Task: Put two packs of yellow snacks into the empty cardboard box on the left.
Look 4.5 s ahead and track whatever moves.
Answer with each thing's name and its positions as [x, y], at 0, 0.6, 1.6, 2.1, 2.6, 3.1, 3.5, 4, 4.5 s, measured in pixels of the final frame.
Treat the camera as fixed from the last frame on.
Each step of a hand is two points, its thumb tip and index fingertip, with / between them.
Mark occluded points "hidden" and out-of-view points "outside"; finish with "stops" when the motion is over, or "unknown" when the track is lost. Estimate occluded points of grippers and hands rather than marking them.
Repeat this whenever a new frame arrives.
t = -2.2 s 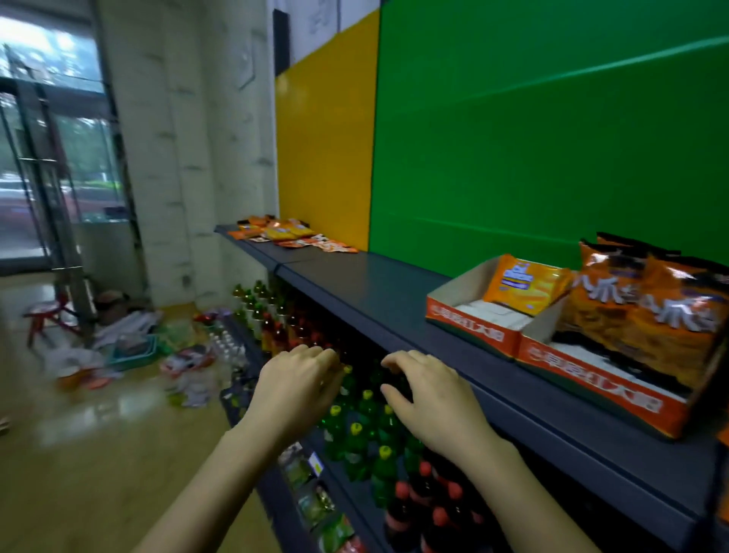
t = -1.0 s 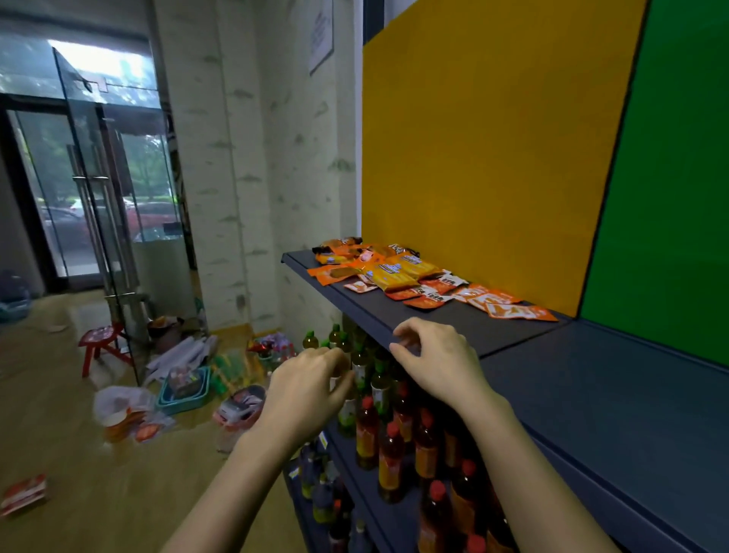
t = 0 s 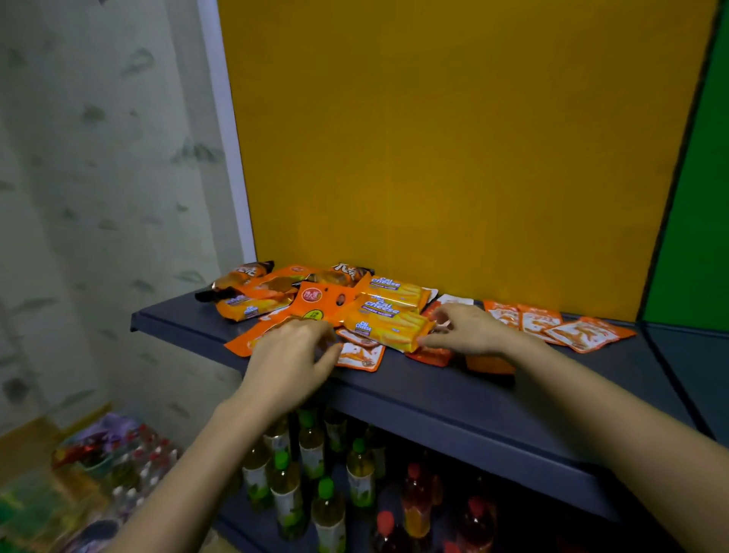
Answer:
yellow Cal Cheese wafer pack: [387, 324] [387, 316] [458, 326] [455, 318] [664, 360] hidden hidden hidden hidden
yellow Cal Cheese wafer pack: [396, 293] [396, 293] [399, 296] [400, 291] [480, 269] outside outside hidden outside
left hand: [346, 335]/[340, 330] [357, 283]/[352, 279] [387, 289]/[370, 278] [396, 285]/[389, 282] [470, 253]/[463, 263] outside outside outside outside
right hand: [415, 339]/[433, 322] [388, 330]/[407, 312] [461, 308]/[471, 306] [461, 306]/[468, 304] [707, 344]/[691, 357] unknown

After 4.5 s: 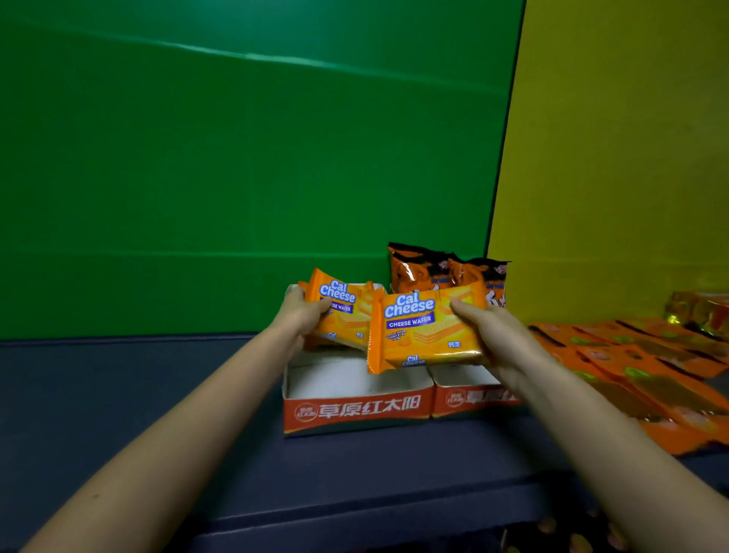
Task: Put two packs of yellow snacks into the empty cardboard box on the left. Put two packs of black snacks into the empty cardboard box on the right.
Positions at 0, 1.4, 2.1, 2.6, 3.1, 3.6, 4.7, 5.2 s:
yellow Cal Cheese wafer pack: [427, 328] [339, 339] [329, 331] stops
left hand: [331, 300]/[324, 294] [290, 303]/[292, 296] [219, 313]/[207, 307] outside unknown
right hand: [444, 299]/[442, 303] [354, 331]/[365, 304] [287, 313]/[283, 292] outside outside unknown

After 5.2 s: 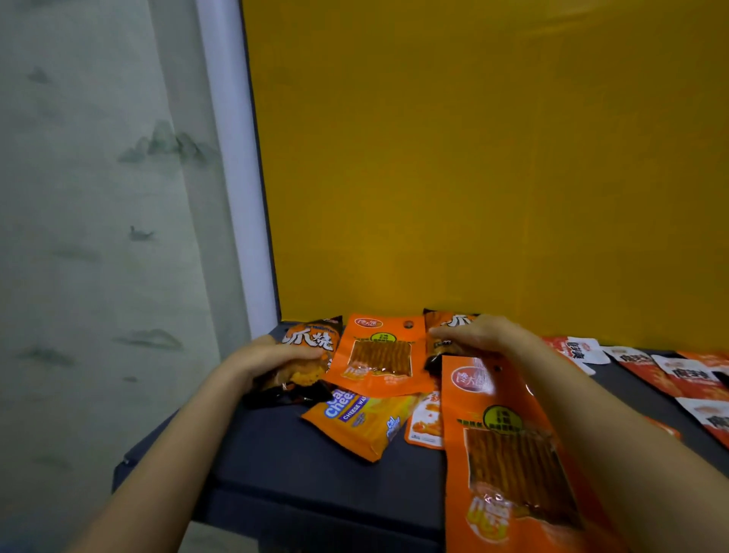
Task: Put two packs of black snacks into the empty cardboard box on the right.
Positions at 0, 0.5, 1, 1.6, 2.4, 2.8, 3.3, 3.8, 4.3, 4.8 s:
black and orange snack bag: [296, 359] [291, 332] [362, 242] outside hidden hidden hidden hidden outside outside
black and orange snack bag: [451, 337] [450, 321] [539, 252] outside hidden hidden hidden hidden outside outside
left hand: [330, 356]/[312, 361] [312, 336]/[298, 321] [394, 249]/[354, 215] outside unknown
right hand: [426, 333]/[462, 344] [428, 327]/[453, 317] [509, 248]/[539, 235] outside unknown

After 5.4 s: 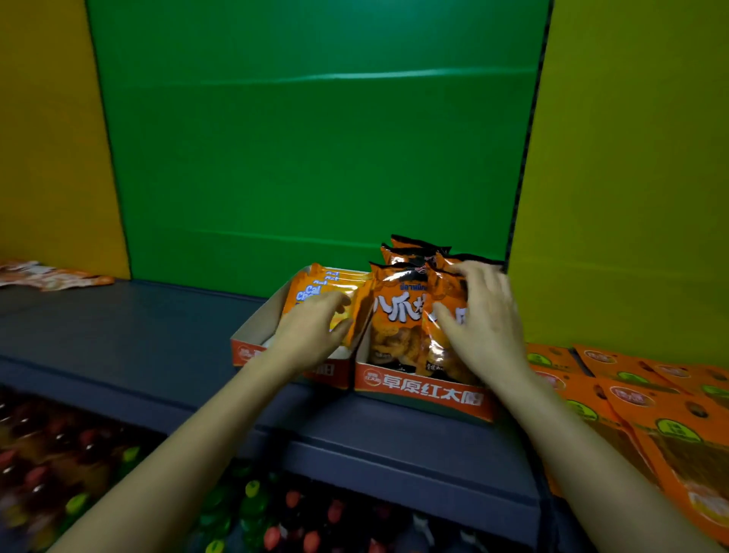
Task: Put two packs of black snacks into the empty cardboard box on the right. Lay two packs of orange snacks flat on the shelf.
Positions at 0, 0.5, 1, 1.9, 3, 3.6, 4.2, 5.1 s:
left hand: [351, 311]/[349, 291] [43, 390]/[32, 393] outside outside outside outside outside outside
right hand: [433, 296]/[450, 260] [120, 377]/[126, 358] outside outside outside outside outside outside

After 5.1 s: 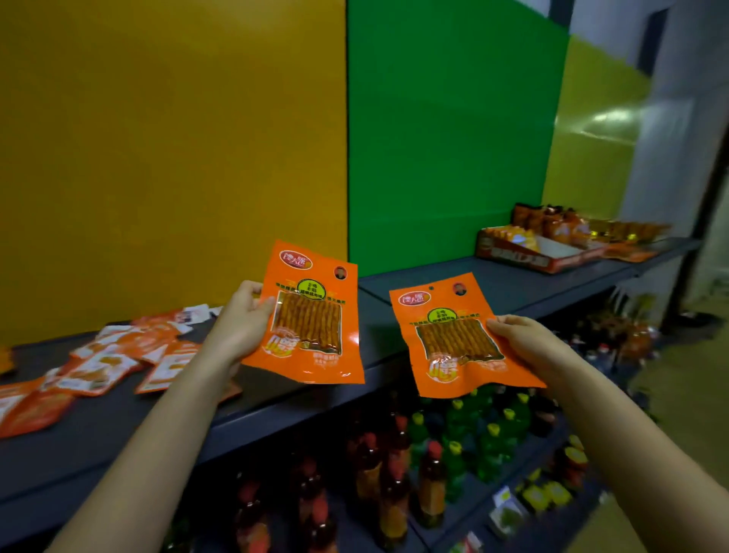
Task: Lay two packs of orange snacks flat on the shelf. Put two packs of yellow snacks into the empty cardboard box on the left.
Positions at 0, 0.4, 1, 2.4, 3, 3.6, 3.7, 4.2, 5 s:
flat orange snack pouch with window: [309, 317] [447, 320] [552, 291] [578, 262] [528, 275] [507, 285] [505, 286] [490, 285] [490, 285]
flat orange snack pouch with window: [458, 339] [609, 335] [684, 285] [728, 234] [672, 234] [653, 241] [651, 241] [650, 242] hidden
left hand: [274, 293]/[275, 290] [456, 290]/[456, 290] [580, 253]/[578, 253] [651, 230]/[658, 229] [633, 234]/[623, 235] [624, 239]/[617, 241] [623, 240]/[616, 241] [631, 234]/[622, 232] [699, 275]/[691, 281]
right hand: [486, 320]/[475, 329] [635, 323]/[619, 329] [703, 279]/[693, 284] outside/[728, 232] [672, 226]/[664, 230] [648, 235]/[657, 239] [647, 235]/[653, 239] [655, 231]/[649, 229] [693, 259]/[682, 258]

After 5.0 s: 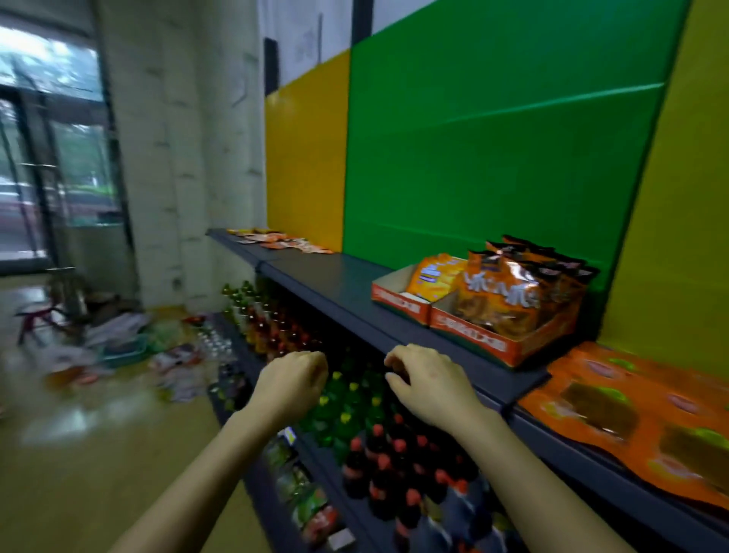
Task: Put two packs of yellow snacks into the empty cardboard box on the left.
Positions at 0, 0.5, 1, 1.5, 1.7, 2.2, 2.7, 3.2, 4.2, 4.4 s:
left hand: [328, 359]/[325, 361] [219, 301]/[221, 301] [217, 270]/[215, 272] [204, 248]/[204, 250] [197, 239]/[196, 241] [196, 227]/[196, 230] [227, 224]/[221, 233] [243, 226]/[244, 229] [242, 224]/[247, 225] [240, 223]/[243, 222]
right hand: [383, 364]/[382, 350] [253, 292]/[258, 289] [237, 259]/[240, 257] [232, 240]/[235, 241] [228, 236]/[231, 237] [232, 225]/[235, 228] [258, 222]/[259, 226] [265, 224]/[275, 231] [274, 232]/[267, 230] [275, 230]/[275, 233]

